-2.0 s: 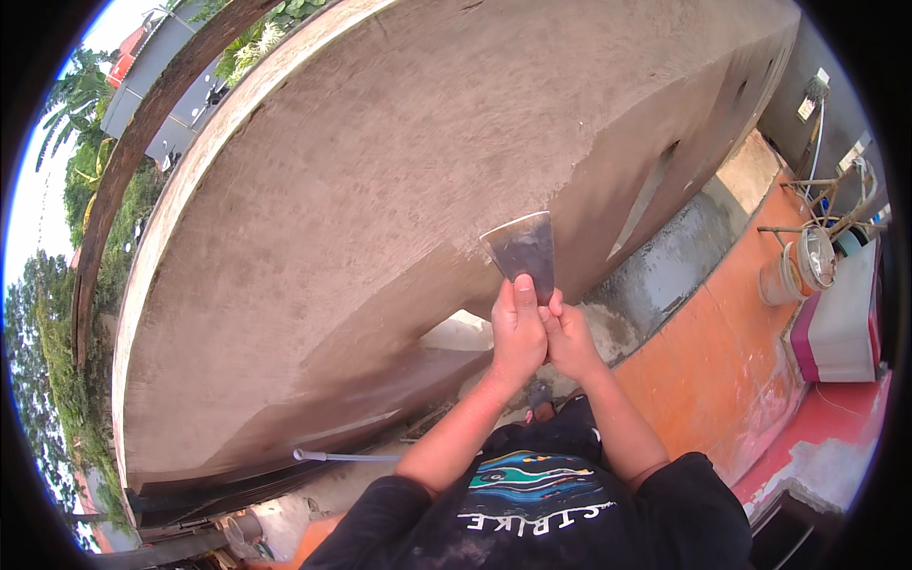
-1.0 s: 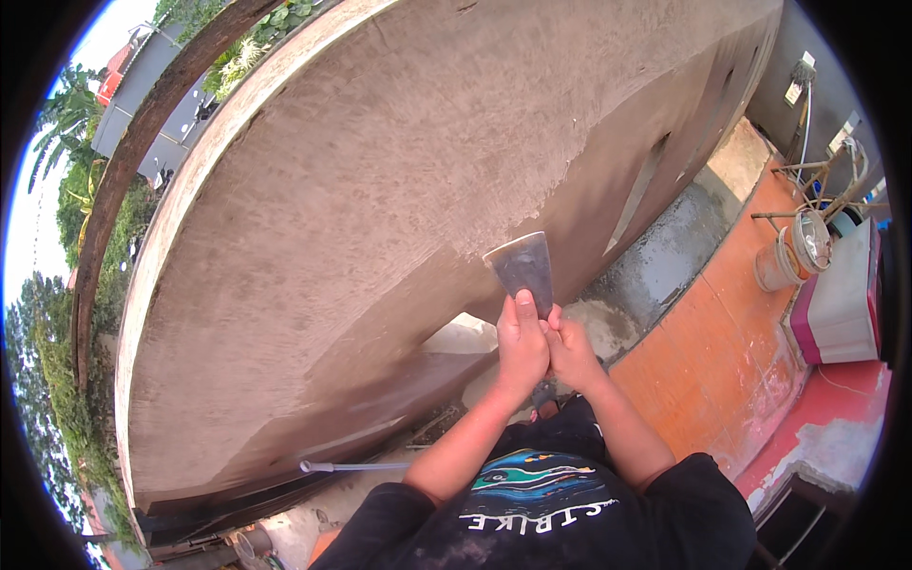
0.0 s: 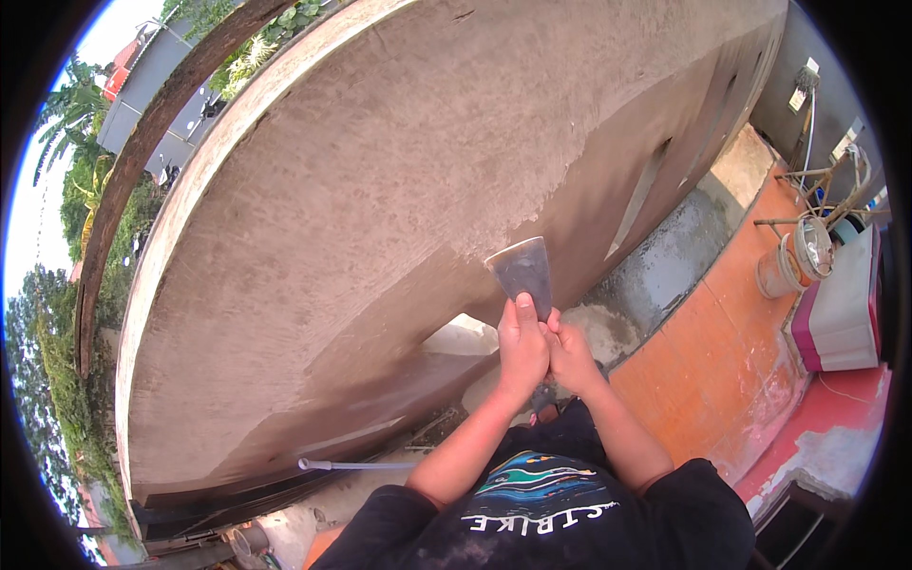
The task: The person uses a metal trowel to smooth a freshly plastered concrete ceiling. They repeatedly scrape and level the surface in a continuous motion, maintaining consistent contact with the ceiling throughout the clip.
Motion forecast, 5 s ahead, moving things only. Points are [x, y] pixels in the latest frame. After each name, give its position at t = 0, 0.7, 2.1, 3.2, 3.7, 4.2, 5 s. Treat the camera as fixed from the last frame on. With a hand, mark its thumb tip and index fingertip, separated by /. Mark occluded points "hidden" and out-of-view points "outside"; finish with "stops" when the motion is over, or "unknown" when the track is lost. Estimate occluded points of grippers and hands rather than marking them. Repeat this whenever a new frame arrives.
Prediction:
wide metal scraper trowel: [524, 284] [524, 278] [524, 276] [531, 262] [537, 262] [536, 242] [543, 255]
left hand: [525, 286]/[542, 306] [519, 284]/[539, 299] [521, 287]/[544, 298] [518, 278]/[549, 290] [524, 275]/[556, 290] [524, 267]/[556, 280] [527, 266]/[561, 278]
right hand: [538, 320]/[532, 340] [535, 317]/[530, 333] [540, 318]/[538, 339] [548, 315]/[538, 321] [554, 315]/[544, 319] [554, 313]/[543, 312] [558, 312]/[551, 311]

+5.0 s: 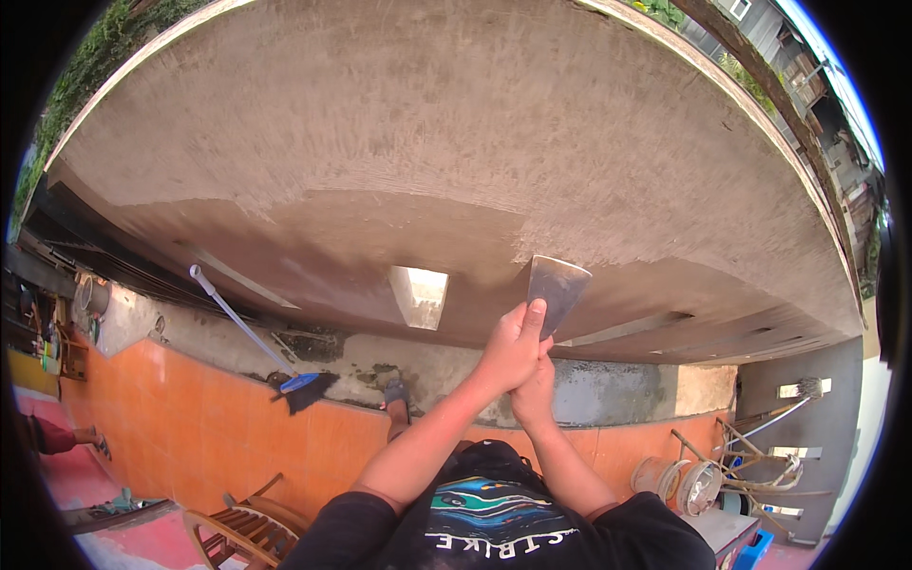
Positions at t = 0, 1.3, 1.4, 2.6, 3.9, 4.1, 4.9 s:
wide metal scraper trowel: [551, 296] [559, 244] [560, 243] [513, 300] [518, 282] [515, 296] [516, 298]
left hand: [542, 291]/[550, 324] [536, 272]/[542, 304] [538, 269]/[542, 302] [511, 302]/[521, 323] [515, 293]/[530, 317] [516, 291]/[529, 319] [514, 300]/[526, 331]
right hand: [517, 345]/[511, 339] [514, 323]/[511, 320] [514, 322]/[512, 318] [492, 351]/[477, 360] [495, 346]/[486, 347] [489, 342]/[480, 346] [485, 357]/[478, 362]

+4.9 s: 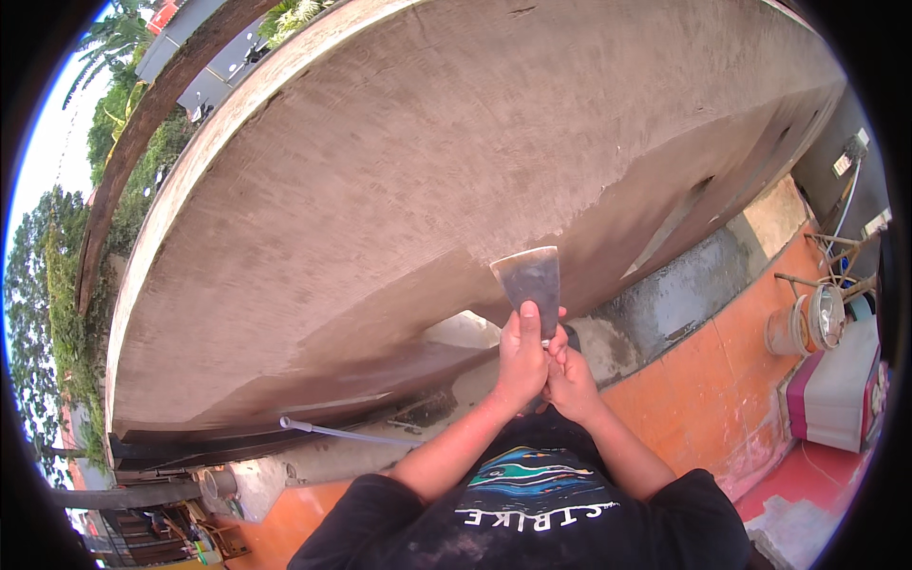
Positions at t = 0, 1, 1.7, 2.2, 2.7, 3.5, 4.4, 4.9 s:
wide metal scraper trowel: [533, 291] [535, 281] [532, 287] [529, 294] [527, 286] [531, 294] [543, 316] [536, 286]
left hand: [526, 301]/[560, 314] [526, 294]/[555, 308] [525, 297]/[560, 309] [515, 298]/[551, 312] [520, 298]/[554, 313] [523, 301]/[554, 318] [532, 324]/[558, 336] [523, 302]/[550, 313]
right hand: [542, 356]/[539, 363] [541, 345]/[535, 355] [541, 349]/[540, 355] [532, 356]/[530, 359] [536, 356]/[533, 362] [539, 359]/[538, 368] [572, 334]/[554, 320] [530, 286]/[512, 313]

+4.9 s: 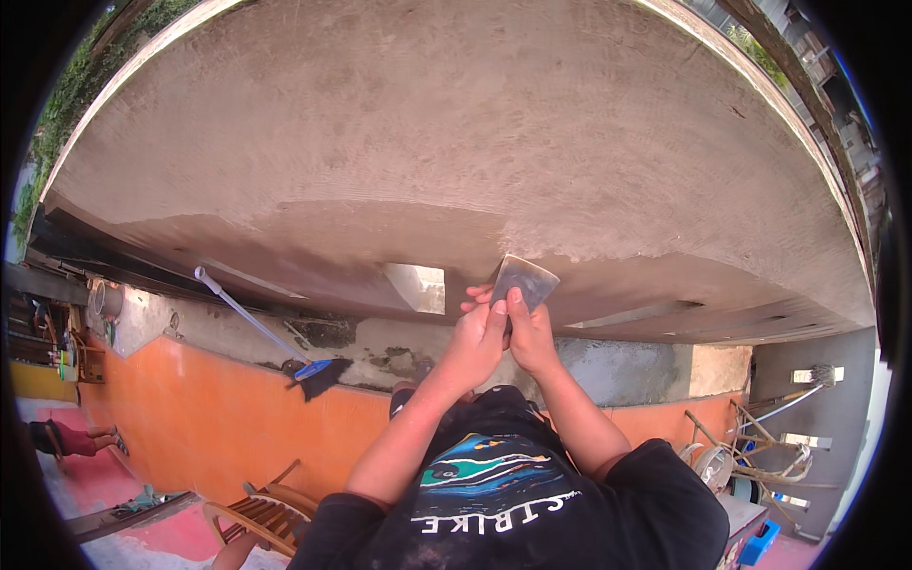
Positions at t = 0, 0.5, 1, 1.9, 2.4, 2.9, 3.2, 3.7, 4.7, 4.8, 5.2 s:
wide metal scraper trowel: [519, 289] [530, 280] [525, 286] [517, 286] [517, 282] [514, 309] [513, 294] [504, 295] [510, 277] [507, 290] [505, 292]
left hand: [502, 296]/[513, 319] [508, 296]/[523, 314] [508, 300]/[524, 311] [499, 295]/[517, 303] [499, 294]/[514, 309] [512, 324]/[521, 330] [512, 306]/[519, 320] [503, 295]/[514, 319] stops
right hand: [516, 286]/[481, 298] [526, 282]/[492, 299] [521, 283]/[493, 300] [515, 273]/[488, 296] [515, 272]/[487, 293] [521, 349]/[496, 341] [489, 360]/[479, 363] [476, 351]/[473, 350] [477, 337]/[473, 338] [471, 342]/[468, 342] [466, 342]/[463, 345]

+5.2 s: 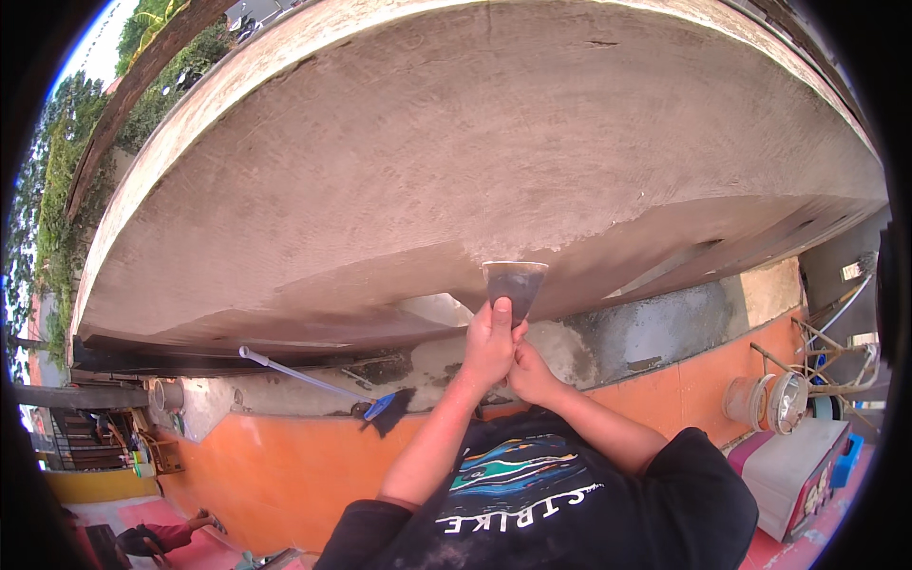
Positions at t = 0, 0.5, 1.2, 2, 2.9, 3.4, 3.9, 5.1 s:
wide metal scraper trowel: [513, 294] [519, 290] [525, 283] [521, 278] [517, 295] [521, 287] [518, 290] [528, 280]
right hand: [493, 350]/[492, 353] [502, 355]/[497, 362] [507, 355]/[503, 362] [502, 349]/[500, 355] [494, 348]/[492, 350] [499, 354]/[500, 357] [502, 354]/[501, 354] [516, 352]/[511, 349]

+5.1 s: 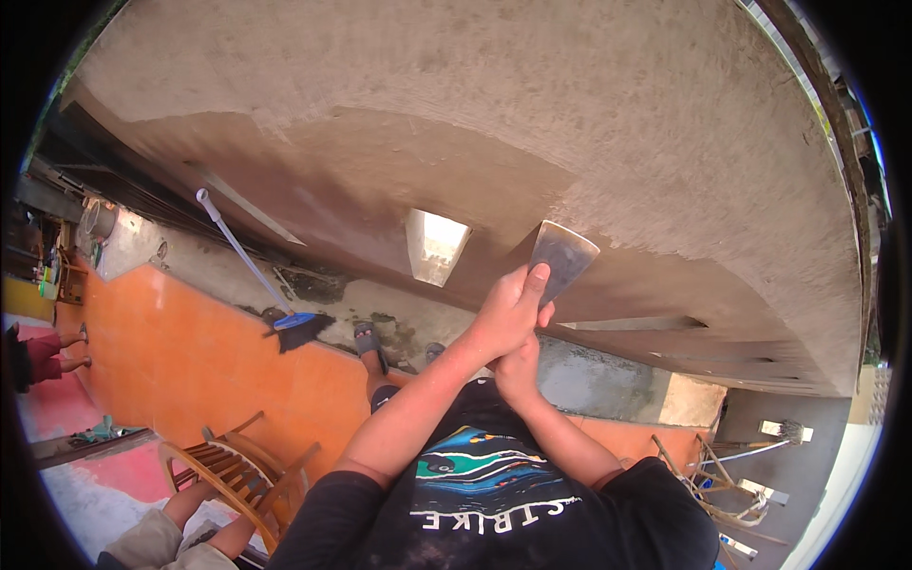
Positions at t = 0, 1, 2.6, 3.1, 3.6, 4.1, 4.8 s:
wide metal scraper trowel: [556, 262] [557, 262] [570, 255] [538, 270] [585, 237] [563, 240] [565, 244]
left hand: [547, 262]/[550, 291] [557, 250]/[555, 290] [557, 259]/[548, 295] [544, 258]/[532, 293] [581, 236]/[563, 273] [557, 244]/[547, 280] [568, 241]/[558, 285]
right hand: [501, 325]/[495, 320] [501, 315]/[495, 320] [488, 321]/[485, 317] [481, 315]/[474, 311] [508, 289]/[507, 282] [492, 305]/[490, 301] [491, 316]/[489, 315]

